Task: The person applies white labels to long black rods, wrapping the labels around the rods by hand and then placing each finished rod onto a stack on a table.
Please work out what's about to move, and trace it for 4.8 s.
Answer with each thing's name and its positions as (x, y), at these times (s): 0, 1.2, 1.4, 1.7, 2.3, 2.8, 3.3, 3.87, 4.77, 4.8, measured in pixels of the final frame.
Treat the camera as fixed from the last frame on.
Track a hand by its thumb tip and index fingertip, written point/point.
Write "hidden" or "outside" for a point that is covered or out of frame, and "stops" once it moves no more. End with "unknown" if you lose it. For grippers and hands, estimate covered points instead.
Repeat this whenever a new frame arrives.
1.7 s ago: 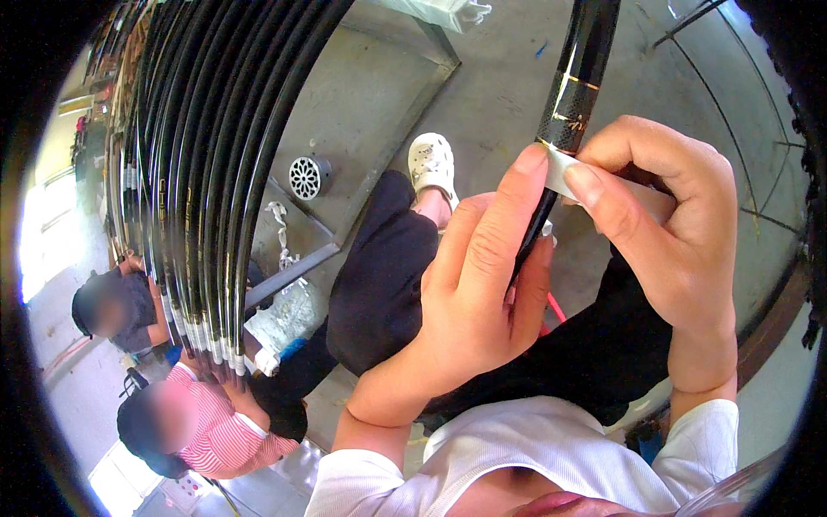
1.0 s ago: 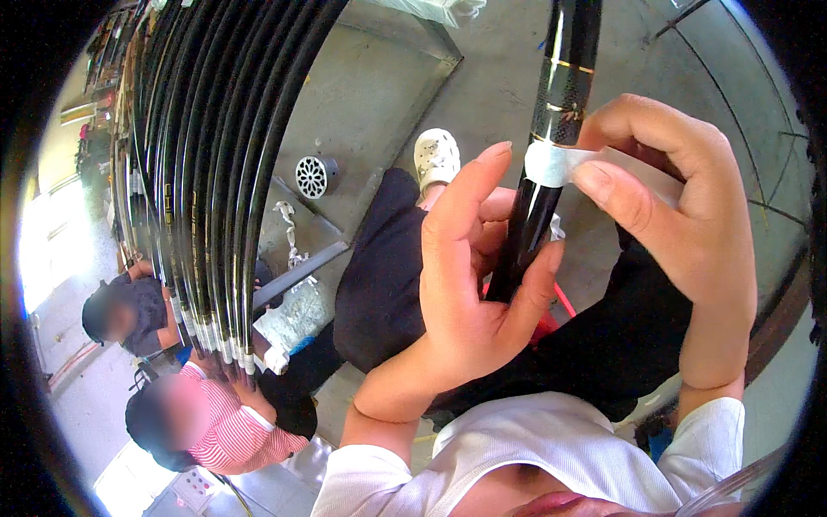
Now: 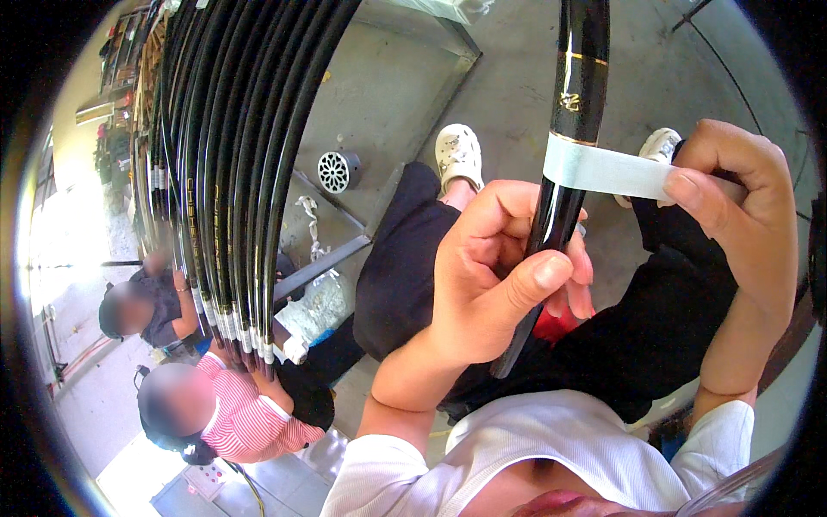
black rod with gold markings: (574, 136) (585, 148) (593, 154) (585, 152) (586, 152) (613, 135) (610, 112) (634, 107) (598, 87) (605, 89)
roll of white tape: (717, 189) (695, 195) (696, 197) (683, 195) (658, 198) (568, 153) (569, 138) (566, 121) (570, 132) (570, 127)
left hand: (569, 262)/(562, 209) (586, 281)/(556, 209) (586, 274)/(561, 212) (587, 299)/(561, 208) (579, 275)/(544, 205) (589, 250)/(573, 206) (577, 226)/(570, 184) (567, 243)/(572, 184) (562, 227)/(568, 187) (562, 230)/(566, 186)
right hand: (668, 177)/(687, 197) (653, 199)/(678, 208) (648, 197)/(676, 208) (634, 193)/(657, 208) (619, 182)/(633, 187) (621, 151)/(579, 117) (613, 124)/(578, 100) (624, 123)/(577, 91) (606, 120)/(572, 90) (609, 119)/(574, 90)

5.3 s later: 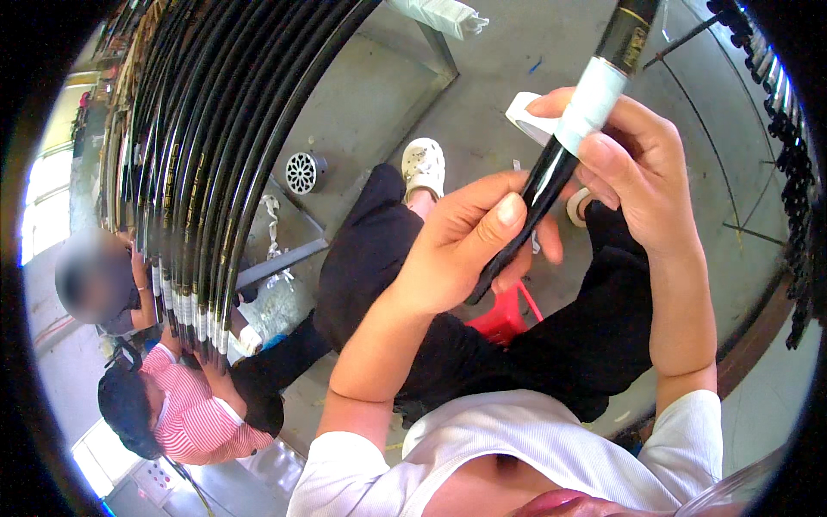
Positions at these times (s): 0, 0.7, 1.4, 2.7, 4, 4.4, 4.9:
black rod with gold markings: (591, 103) (575, 92) (586, 97) (529, 84) (568, 69) (571, 58) hidden
roll of white tape: (540, 121) (529, 126) (526, 124) (502, 127) (521, 110) (576, 165) (600, 204)
left hand: (533, 207)/(539, 191) (519, 209)/(537, 199) (522, 207)/(530, 207) (531, 199)/(489, 164) (542, 199)/(531, 172) (508, 167)/(593, 182) (779, 238)/(773, 163)
right hand: (573, 126)/(540, 104) (566, 132)/(535, 104) (566, 141)/(532, 110) (534, 143)/(527, 122) (552, 113)/(512, 114) (565, 114)/(540, 130) (549, 219)/(541, 210)

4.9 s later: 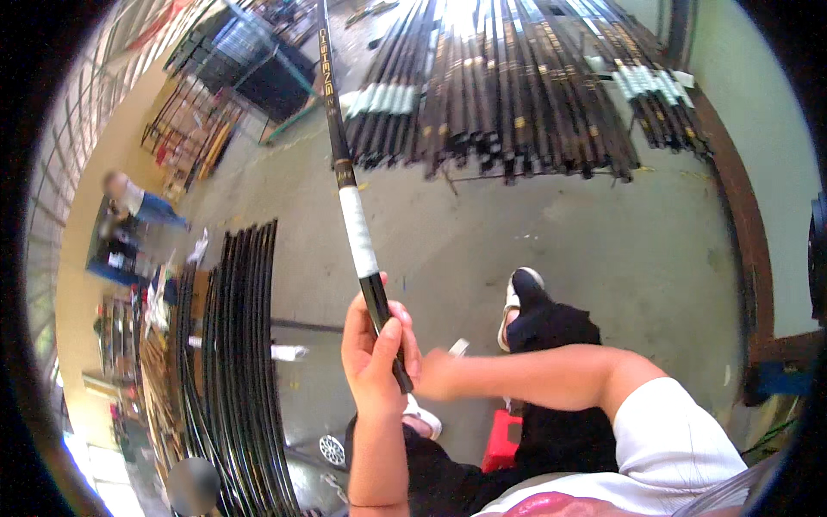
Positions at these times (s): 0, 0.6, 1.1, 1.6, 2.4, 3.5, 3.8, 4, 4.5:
black rod with gold markings: (351, 207) (612, 68) (619, 77) (624, 80) (623, 82) hidden hidden hidden hidden
roll of white tape: (457, 349) (439, 361) hidden hidden (462, 339) (375, 349) (342, 352) (337, 365) (341, 348)
black rod with gold markings: hidden hidden (608, 65) (608, 65) (601, 79) (295, 254) (293, 347) (298, 367) (323, 335)
left hand: (394, 320)/(378, 282) (648, 111)/(636, 103) (649, 108)/(626, 91) (668, 114)/(640, 85) (612, 131)/(597, 97) (376, 324)/(316, 280) (380, 409)/(336, 389) (373, 445)/(317, 426) outside
right hand: (429, 390)/(426, 388) (376, 390)/(361, 383) (397, 383)/(382, 376) (396, 383)/(381, 375) (388, 383)/(376, 376) (398, 369)/(389, 362) (341, 334)/(330, 332) (343, 361)/(342, 355) (352, 355)/(350, 351)

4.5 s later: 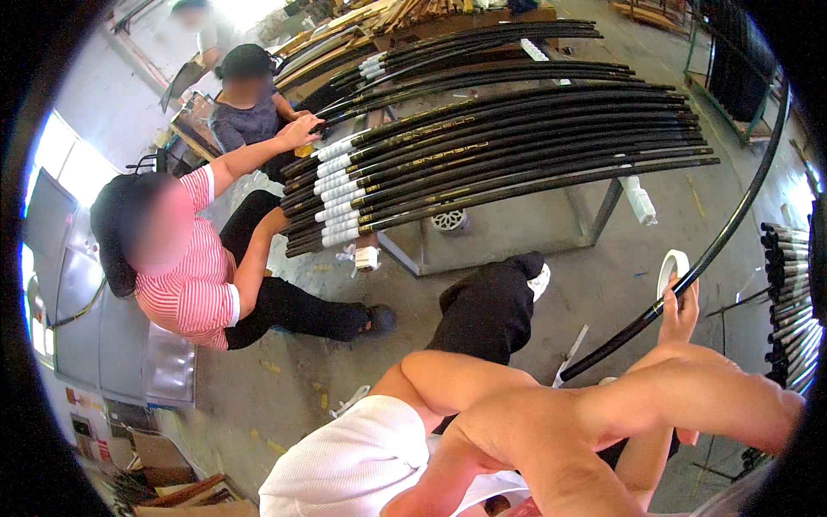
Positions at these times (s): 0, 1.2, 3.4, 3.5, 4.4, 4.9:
black rod with gold markings: (698, 269) (676, 298) (666, 230) (671, 220) (648, 213) (656, 229)
left hand: outside/(701, 485) (659, 332)/(661, 318) (674, 256)/(667, 240) (661, 259)/(659, 237) (649, 289)/(649, 254) (652, 284)/(648, 272)
right hand: (669, 291)/(671, 286) (685, 279)/(691, 260) (694, 254)/(695, 237) (695, 257)/(697, 241) (662, 298)/(680, 264) (658, 312)/(674, 272)

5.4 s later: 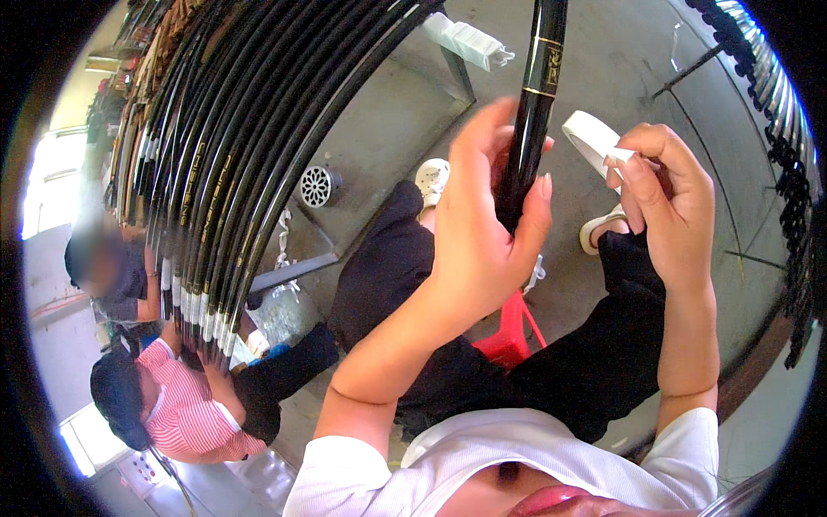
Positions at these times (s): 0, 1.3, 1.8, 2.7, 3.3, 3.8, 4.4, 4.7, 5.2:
roll of white tape: (597, 146) (640, 193) (645, 195) (644, 199) (648, 198) (667, 207) (659, 203) (658, 206) (648, 209)
black rod with gold markings: (534, 110) (592, 145) (594, 146) (595, 156) (550, 156) (570, 160) (575, 163) (574, 167) (568, 169)
left hand: (544, 179)/(510, 104) (560, 211)/(585, 158) (562, 209)/(587, 161) (564, 228)/(568, 169) (563, 227)/(525, 179) (571, 226)/(548, 207) (557, 215)/(566, 203) (576, 233)/(550, 214) (566, 246)/(548, 201)
right hand: (615, 163)/(615, 168) (607, 178)/(610, 194) (609, 180)/(615, 196) (605, 185)/(619, 202) (624, 197)/(643, 199) (635, 196)/(657, 214) (621, 195)/(650, 210) (617, 197)/(643, 213) (607, 198)/(632, 215)

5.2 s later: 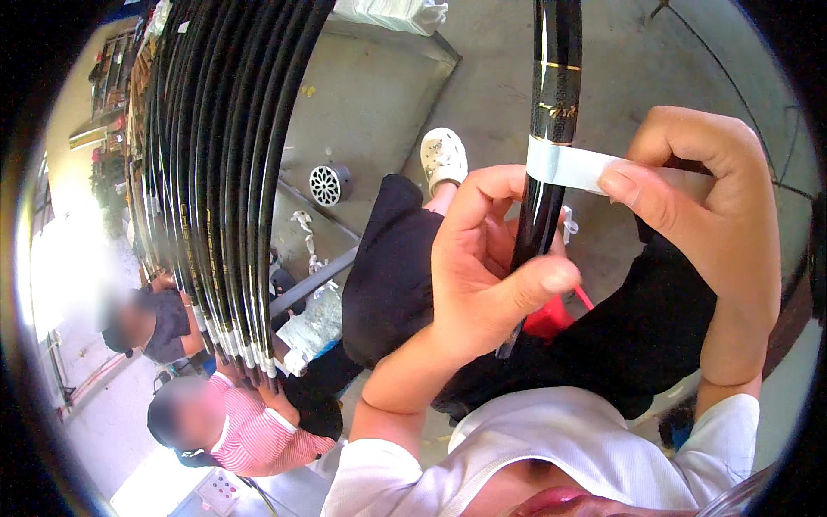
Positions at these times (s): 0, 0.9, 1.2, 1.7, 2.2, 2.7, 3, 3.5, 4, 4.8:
roll of white tape: (675, 184) (615, 164) (575, 138) (576, 129) (561, 108) (567, 115) (565, 112) (565, 109) (561, 118) (548, 98)
black rod with gold markings: (552, 140) (594, 144) (633, 135) (598, 84) (628, 96) (587, 68) (600, 67) (595, 59) (628, 64) (599, 48)
left hand: (562, 253)/(536, 187) (594, 258)/(556, 187) (601, 250)/(583, 198) (602, 230)/(549, 174) (588, 239)/(580, 193) (573, 204)/(561, 176) (564, 208)/(577, 170) (569, 200)/(547, 170) (568, 230)/(578, 219) (569, 207)/(572, 188)
right hand: (612, 178)/(654, 191) (591, 168)/(577, 152) (654, 162)/(584, 121) (608, 116)/(574, 90) (628, 143)/(586, 110) (599, 109)/(565, 74) (610, 120)/(572, 85) (588, 109)/(571, 82) (624, 143)/(578, 108) (597, 128)/(567, 106)

